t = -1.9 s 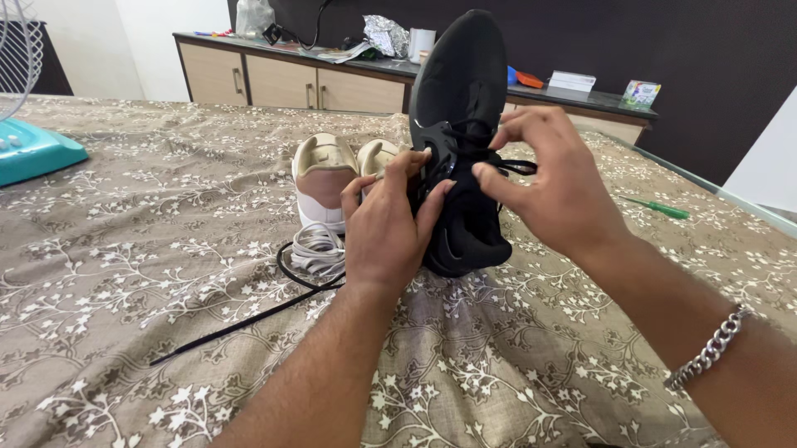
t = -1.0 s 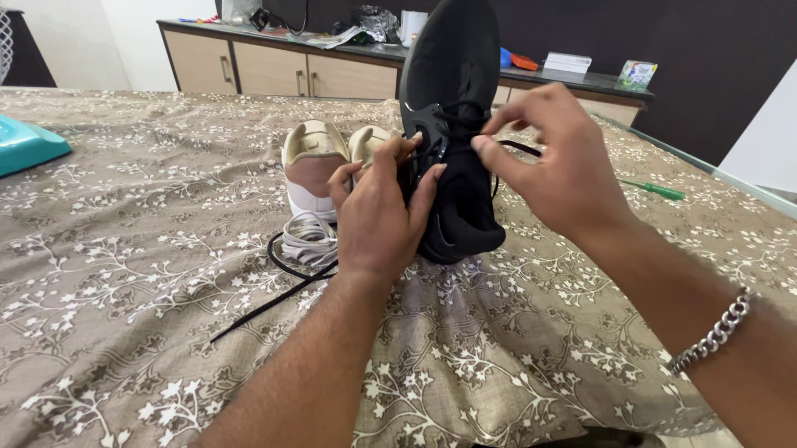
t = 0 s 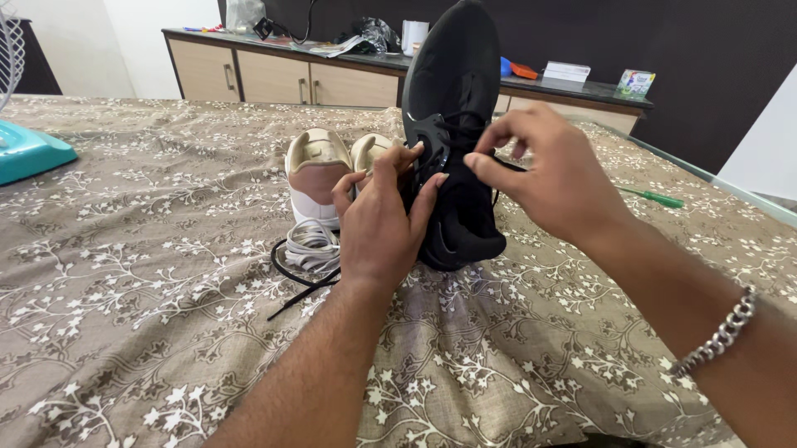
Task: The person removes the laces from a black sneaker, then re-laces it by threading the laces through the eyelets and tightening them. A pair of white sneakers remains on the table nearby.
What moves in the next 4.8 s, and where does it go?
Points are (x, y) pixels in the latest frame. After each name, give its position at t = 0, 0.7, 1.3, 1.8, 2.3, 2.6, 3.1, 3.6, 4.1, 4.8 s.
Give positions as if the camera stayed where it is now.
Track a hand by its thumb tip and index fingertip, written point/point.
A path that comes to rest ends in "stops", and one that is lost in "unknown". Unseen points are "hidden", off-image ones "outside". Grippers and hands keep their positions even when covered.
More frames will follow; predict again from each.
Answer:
black shoelace: (474, 151) (486, 155) (481, 152) (478, 146) (471, 151) (490, 152) (471, 147) (492, 149) (472, 149) (496, 167)
right hand: (472, 167)/(489, 154) (498, 158)/(499, 168) (485, 151)/(489, 154) (470, 156)/(497, 134) (467, 163)/(479, 158) (516, 145)/(510, 160) (462, 174)/(480, 155) (537, 137)/(538, 148) (466, 171)/(478, 154) (581, 116)/(567, 125)

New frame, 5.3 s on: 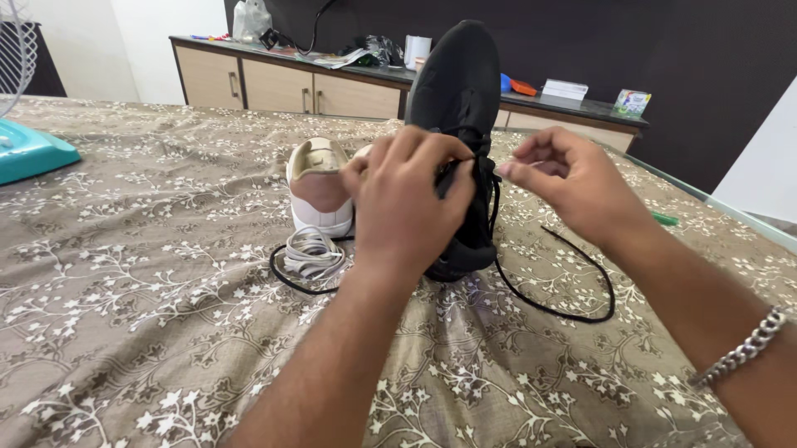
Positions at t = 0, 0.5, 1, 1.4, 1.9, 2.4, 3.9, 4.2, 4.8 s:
black shoelace: (488, 164) (490, 170) (489, 165) (465, 147) (489, 163) (474, 142) (497, 166) (487, 153) (499, 167)
left hand: (466, 170)/(459, 160) (468, 183)/(470, 155) (484, 178)/(474, 159) (443, 155)/(423, 133) (478, 166)/(466, 167) (472, 142)/(446, 131) (480, 183)/(473, 158) (483, 171)/(460, 162) (475, 170)/(475, 156)
right hand: (505, 171)/(516, 162) (480, 193)/(480, 127) (498, 186)/(496, 153) (491, 182)/(494, 156) (488, 183)/(495, 151) stops

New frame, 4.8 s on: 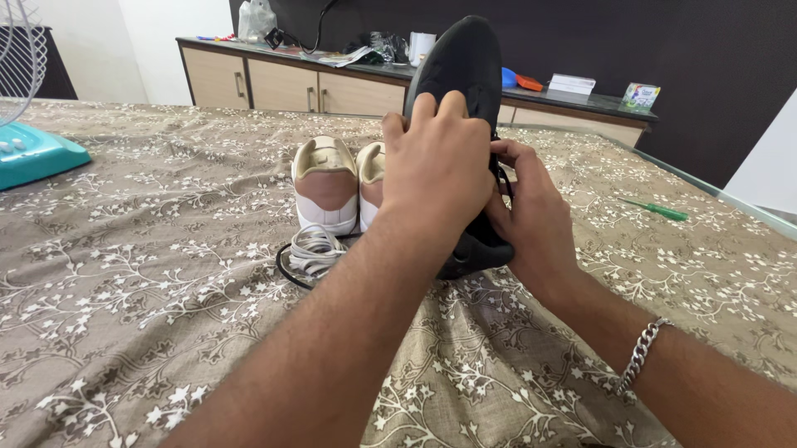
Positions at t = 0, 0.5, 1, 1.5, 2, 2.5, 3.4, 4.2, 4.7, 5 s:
black shoelace: (497, 165) (496, 164) (470, 146) (495, 167) (471, 144) (495, 168) (434, 161) (457, 146) (461, 147) (475, 148)
left hand: (473, 169)/(472, 155) (484, 183)/(474, 156) (450, 156)/(431, 171) (472, 169)/(471, 156) (459, 154)/(439, 166) (469, 171)/(462, 160) (365, 162)/(351, 180) (450, 169)/(411, 136) (446, 185)/(424, 137) (444, 187)/(421, 138)
right hand: (481, 184)/(495, 149) (480, 187)/(494, 148) (481, 181)/(491, 147) (479, 183)/(488, 151) (479, 182)/(489, 150) (480, 184)/(490, 150) (480, 180)/(491, 146) (473, 174)/(485, 146) (472, 160)/(475, 152) (498, 153)/(496, 157)

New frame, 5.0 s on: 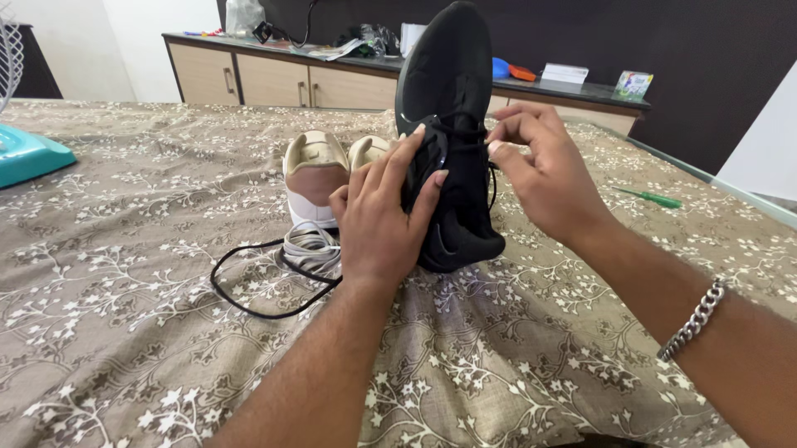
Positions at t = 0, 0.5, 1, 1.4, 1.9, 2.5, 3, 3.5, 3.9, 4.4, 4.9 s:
right hand: (494, 144)/(492, 148) (490, 135)/(495, 132) (464, 164)/(468, 152) (503, 137)/(509, 132) (469, 153)/(473, 140) (465, 156)/(469, 135) (506, 137)/(513, 139) (461, 167)/(461, 143) (498, 141)/(505, 133) (467, 164)/(465, 146) (507, 141)/(504, 138)

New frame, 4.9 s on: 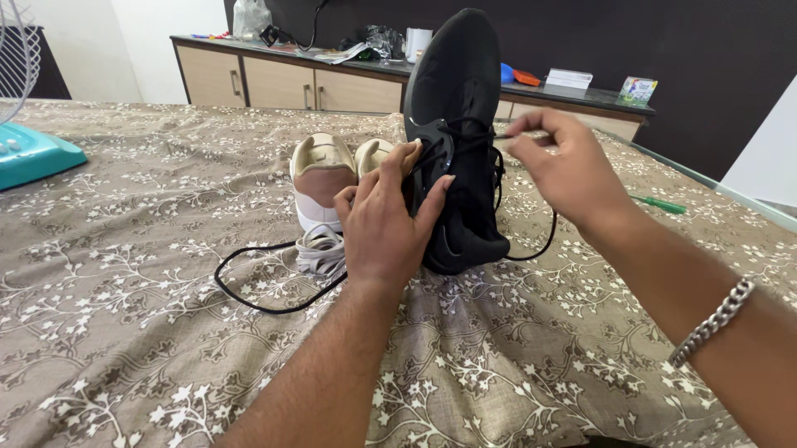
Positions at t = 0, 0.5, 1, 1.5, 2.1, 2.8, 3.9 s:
black shoelace: (478, 141) (471, 144) (472, 141) (481, 148) (474, 151) (497, 169) (498, 144)
left hand: (447, 183)/(411, 143) (449, 183)/(411, 145) (447, 181)/(411, 142) (452, 184)/(411, 142) (438, 178)/(410, 147) (434, 176)/(404, 148) (484, 157)/(480, 146)
right hand: (512, 144)/(509, 141) (479, 155)/(482, 145) (475, 163)/(479, 136) (490, 154)/(492, 156) (476, 165)/(482, 153) (596, 127)/(589, 135) (499, 159)/(510, 169)

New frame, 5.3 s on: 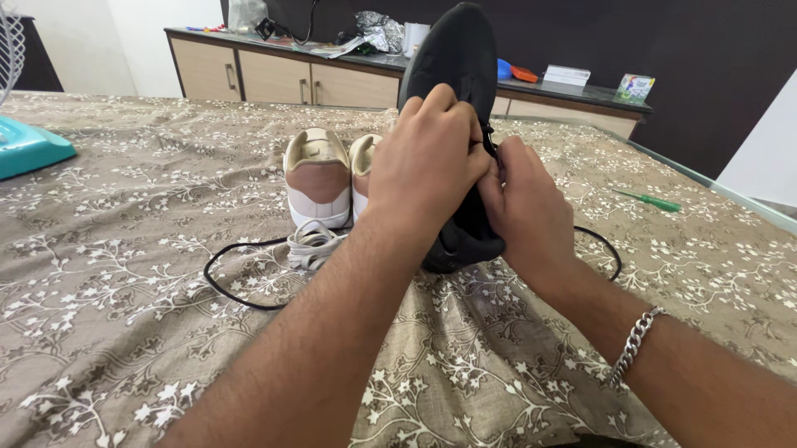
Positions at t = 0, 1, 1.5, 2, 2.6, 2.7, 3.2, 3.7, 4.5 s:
black shoelace: (486, 137) (492, 141) (477, 136) (472, 132) (481, 136) (475, 134) (462, 135) (460, 137) (440, 138)
left hand: (480, 154)/(469, 141) (474, 160)/(467, 139) (470, 148)/(454, 138) (459, 146)/(433, 112) (470, 140)/(457, 138) (456, 132)/(446, 131) (430, 163)/(408, 149) (436, 201)/(398, 151) (442, 200)/(398, 148)
right hand: (485, 164)/(501, 170) (483, 166)/(504, 174) (484, 166)/(504, 172) (484, 165)/(502, 173) (484, 163)/(503, 172) (483, 164)/(502, 171) (483, 166)/(504, 177) (472, 153)/(474, 142) (455, 156)/(445, 139)

